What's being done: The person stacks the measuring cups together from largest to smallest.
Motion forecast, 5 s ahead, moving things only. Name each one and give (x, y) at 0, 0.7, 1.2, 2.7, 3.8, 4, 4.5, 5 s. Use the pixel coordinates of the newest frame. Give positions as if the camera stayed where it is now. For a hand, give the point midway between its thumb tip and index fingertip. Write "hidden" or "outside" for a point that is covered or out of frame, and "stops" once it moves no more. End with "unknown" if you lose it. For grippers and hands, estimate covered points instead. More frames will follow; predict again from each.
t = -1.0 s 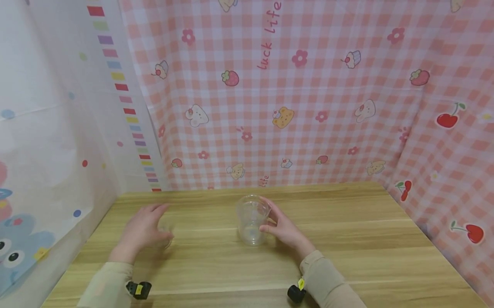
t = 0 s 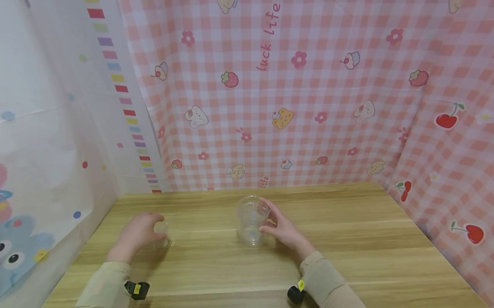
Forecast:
small clear plastic measuring cup: (159, 234) (164, 233) (170, 232) (203, 232) (219, 227) (220, 226) (218, 219) (217, 211)
left hand: (168, 225) (173, 224) (179, 222) (209, 221) (225, 216) (226, 215) (224, 209) (224, 201)

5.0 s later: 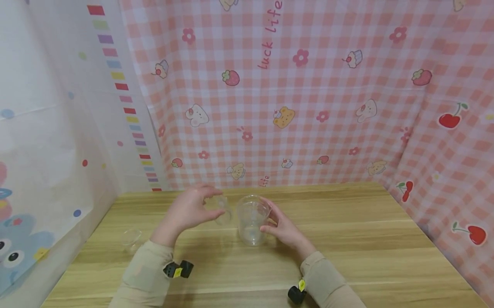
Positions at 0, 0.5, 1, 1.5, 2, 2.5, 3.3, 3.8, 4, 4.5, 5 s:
small clear plastic measuring cup: (218, 210) (221, 204) (226, 199) (231, 196) (240, 196) (247, 200) (250, 206) (252, 210) (252, 210) (253, 213) (254, 216)
left hand: (224, 201) (228, 195) (232, 191) (237, 187) (245, 188) (253, 192) (255, 196) (256, 199) (256, 200) (257, 203) (258, 207)

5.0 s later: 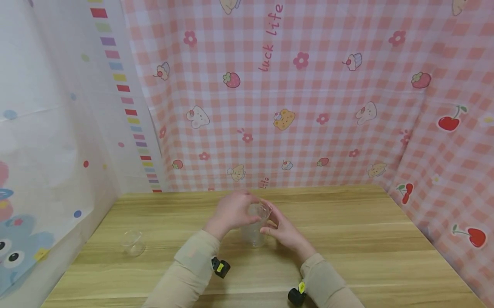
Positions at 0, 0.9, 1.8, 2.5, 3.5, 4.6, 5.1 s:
small clear plastic measuring cup: (254, 217) (255, 220) (254, 222) (254, 223) (253, 224) stops
left hand: (259, 208) (260, 211) (262, 213) (262, 210) (258, 208) (237, 207) (228, 210)

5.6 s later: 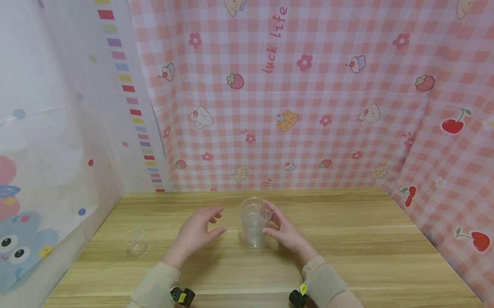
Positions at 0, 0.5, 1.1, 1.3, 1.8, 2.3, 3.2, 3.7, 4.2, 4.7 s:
left hand: (225, 215) (219, 217) (208, 218) (204, 218) (191, 219) (178, 219) (159, 219) (156, 224) (152, 227) (150, 228)

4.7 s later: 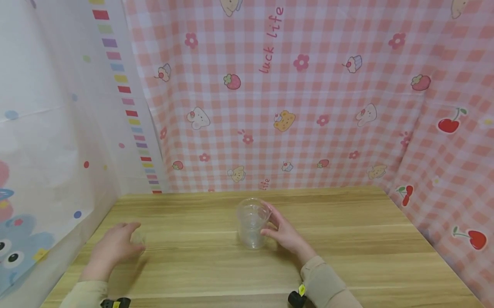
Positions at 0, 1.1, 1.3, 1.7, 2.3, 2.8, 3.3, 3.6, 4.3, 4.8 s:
smallest clear plastic measuring cup: (137, 243) (135, 244) (135, 244) (136, 244) (138, 245) (143, 245) (153, 243) (160, 241) (175, 239) (191, 237)
left hand: (147, 230) (141, 233) (142, 233) (143, 235) (144, 236) (149, 235) (160, 232) (167, 230) (180, 228) (195, 226)

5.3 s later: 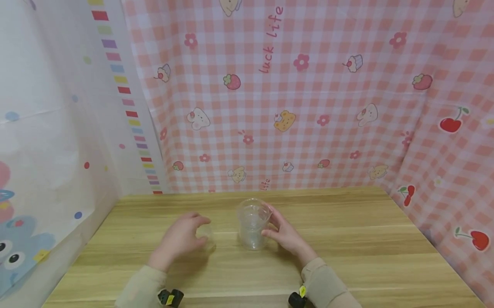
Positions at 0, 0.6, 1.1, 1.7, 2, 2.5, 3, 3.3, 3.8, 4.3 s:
smallest clear plastic measuring cup: (205, 236) (212, 229) (217, 217) (225, 204) (231, 201) (243, 204) (249, 208) (252, 211) (255, 215) (256, 218)
left hand: (208, 225) (216, 218) (221, 208) (229, 196) (236, 195) (246, 198) (252, 203) (253, 205) (255, 210) (256, 214)

